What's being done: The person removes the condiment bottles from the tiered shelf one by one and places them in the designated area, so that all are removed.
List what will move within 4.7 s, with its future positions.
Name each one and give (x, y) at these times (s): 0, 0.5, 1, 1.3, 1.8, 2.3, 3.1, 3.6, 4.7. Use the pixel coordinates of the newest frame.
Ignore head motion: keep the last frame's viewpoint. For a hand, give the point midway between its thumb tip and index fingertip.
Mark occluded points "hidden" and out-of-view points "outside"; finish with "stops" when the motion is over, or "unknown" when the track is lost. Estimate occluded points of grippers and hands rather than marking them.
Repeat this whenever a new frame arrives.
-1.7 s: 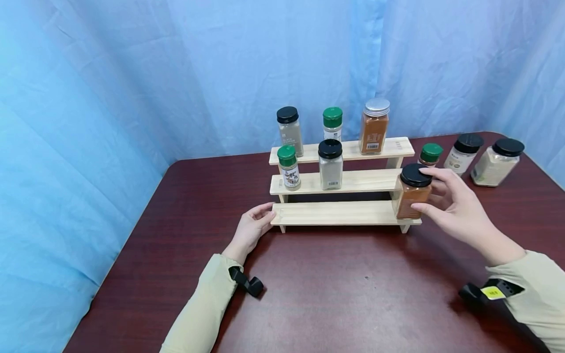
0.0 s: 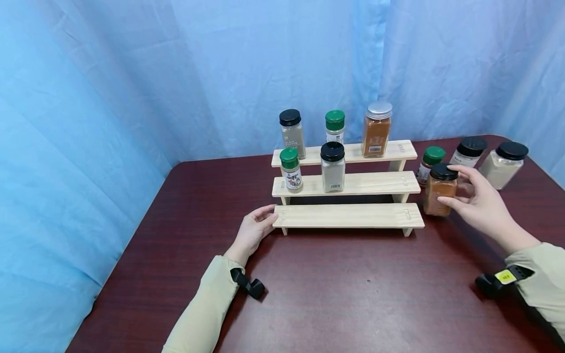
right hand: (447, 181) (442, 178) (444, 181) (444, 180) (446, 178) (445, 170) (394, 160) (355, 158) (335, 166)

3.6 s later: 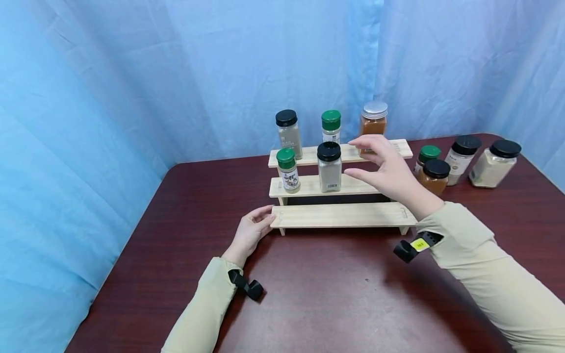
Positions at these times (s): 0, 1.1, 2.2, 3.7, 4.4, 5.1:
black-lidded square jar of pale powder: (329, 168) (330, 168) (330, 169) (356, 201) (402, 214) (449, 204)
right hand: (351, 157) (331, 166) (330, 166) (359, 196) (407, 210) (456, 201)

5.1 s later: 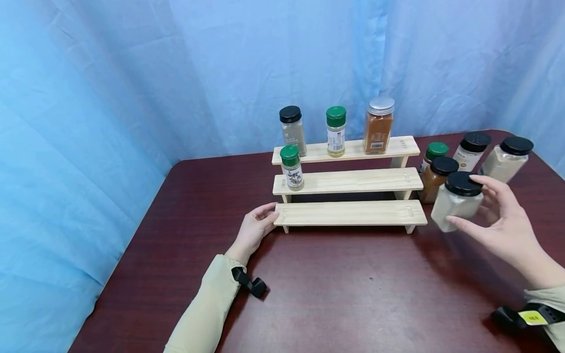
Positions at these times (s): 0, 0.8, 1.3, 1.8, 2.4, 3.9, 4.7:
black-lidded square jar of pale powder: (456, 203) (485, 176) (477, 178) (474, 180) stops
right hand: (464, 200) (492, 170) (482, 168) (480, 170) (482, 174) (469, 156) (398, 176)

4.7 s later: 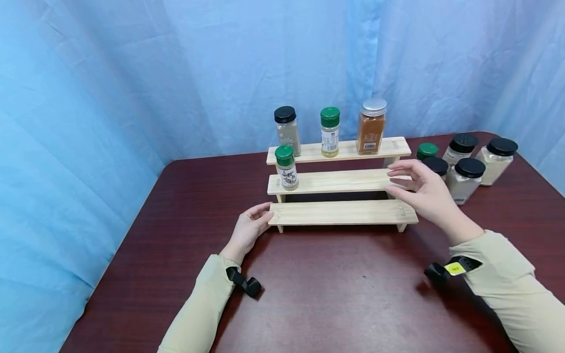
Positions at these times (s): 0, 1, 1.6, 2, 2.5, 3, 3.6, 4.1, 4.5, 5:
green-capped spice shaker with white label: (286, 168) (286, 168) (286, 168) (286, 167) (286, 167) (288, 170) (300, 183) (312, 197) (337, 203) (368, 203)
right hand: (391, 176) (331, 169) (300, 166) (292, 169) (291, 167) (294, 169) (307, 178) (321, 189) (344, 195) (376, 196)

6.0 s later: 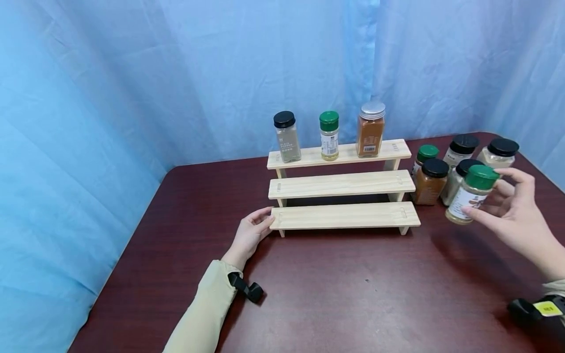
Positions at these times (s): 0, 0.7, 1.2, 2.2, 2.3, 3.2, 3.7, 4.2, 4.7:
green-capped spice shaker with white label: (471, 194) (510, 189) (520, 183) (504, 184) stops
right hand: (482, 189) (519, 180) (528, 172) (517, 176) (517, 176) (518, 173) (534, 158) (494, 154) (436, 153)

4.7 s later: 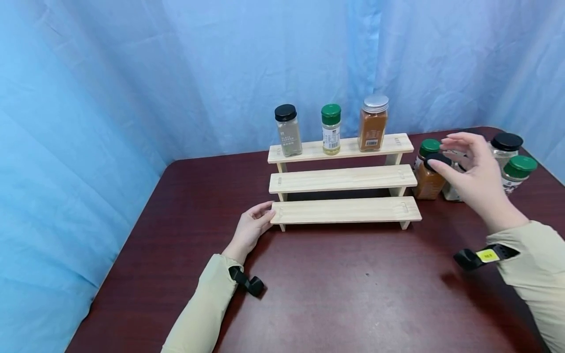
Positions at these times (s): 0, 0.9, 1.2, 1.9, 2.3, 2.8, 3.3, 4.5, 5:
silver-lidded jar of orange spice: (373, 123) (373, 123) (373, 123) (373, 124) (372, 124) (373, 124) (373, 125) (374, 147) (384, 164)
right hand: (439, 148) (390, 125) (383, 120) (378, 120) (377, 118) unknown

